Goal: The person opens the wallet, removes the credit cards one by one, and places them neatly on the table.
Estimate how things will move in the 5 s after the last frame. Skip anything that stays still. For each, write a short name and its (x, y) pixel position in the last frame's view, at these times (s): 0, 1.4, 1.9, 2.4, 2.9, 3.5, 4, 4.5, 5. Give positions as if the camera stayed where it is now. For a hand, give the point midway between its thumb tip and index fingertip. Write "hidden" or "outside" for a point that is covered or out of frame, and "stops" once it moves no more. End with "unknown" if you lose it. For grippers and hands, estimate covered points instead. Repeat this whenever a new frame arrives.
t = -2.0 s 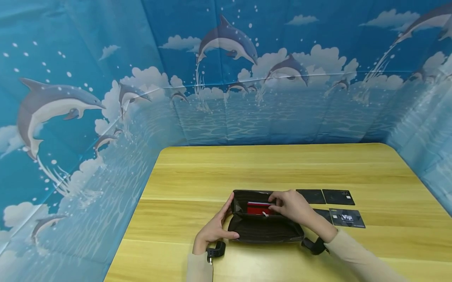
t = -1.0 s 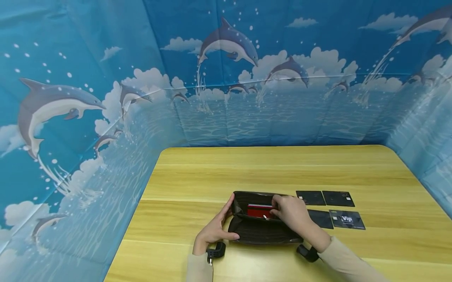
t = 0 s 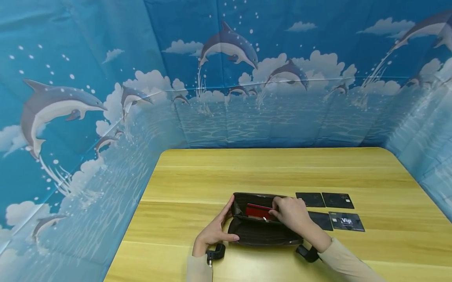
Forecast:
red card with black stripe: (261, 212) (259, 207) (261, 206) (261, 201) (263, 200) (264, 199) (268, 199) (286, 193) (313, 196)
right hand: (280, 212) (278, 209) (279, 206) (280, 202) (281, 200) (282, 200) (287, 198) (306, 192) (333, 192)

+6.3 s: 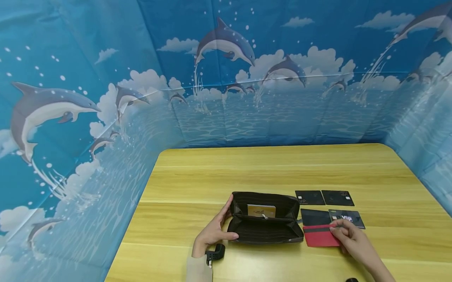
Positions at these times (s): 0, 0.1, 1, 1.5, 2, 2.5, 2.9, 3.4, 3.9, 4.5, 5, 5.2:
right hand: (335, 226) (336, 227) (339, 231) (339, 232) (338, 232) (339, 234) (338, 232) (338, 229) (313, 200) (277, 206) (274, 207) (274, 207)

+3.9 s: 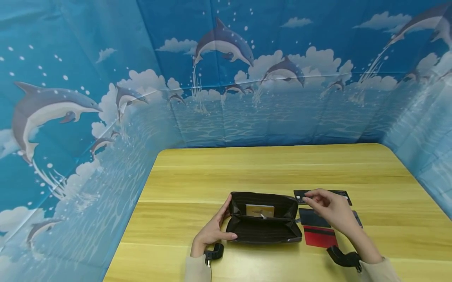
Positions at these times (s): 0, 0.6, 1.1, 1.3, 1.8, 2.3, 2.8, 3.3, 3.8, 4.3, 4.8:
right hand: (311, 199) (275, 206) (272, 207) (272, 207) (273, 209) stops

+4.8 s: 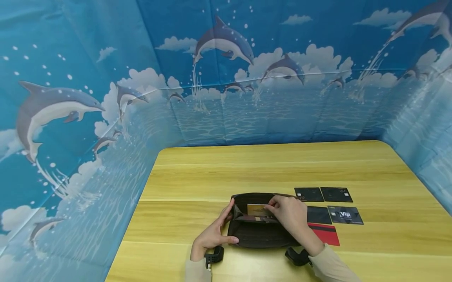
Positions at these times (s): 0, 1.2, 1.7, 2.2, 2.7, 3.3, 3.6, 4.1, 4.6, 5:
gold card: (261, 211) (258, 207) (258, 205) (258, 206) (259, 205) (259, 205) (258, 202) (265, 202) (271, 202) (277, 204)
right hand: (275, 207) (275, 207) (275, 206) (274, 206) (275, 205) (275, 205) (275, 205) (277, 201) (283, 195) (290, 193)

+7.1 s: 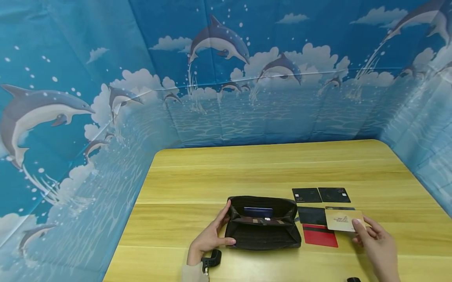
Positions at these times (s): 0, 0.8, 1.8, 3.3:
gold card: (345, 221) (351, 233) stops
right hand: (365, 217) (373, 231) (370, 233) (370, 233)

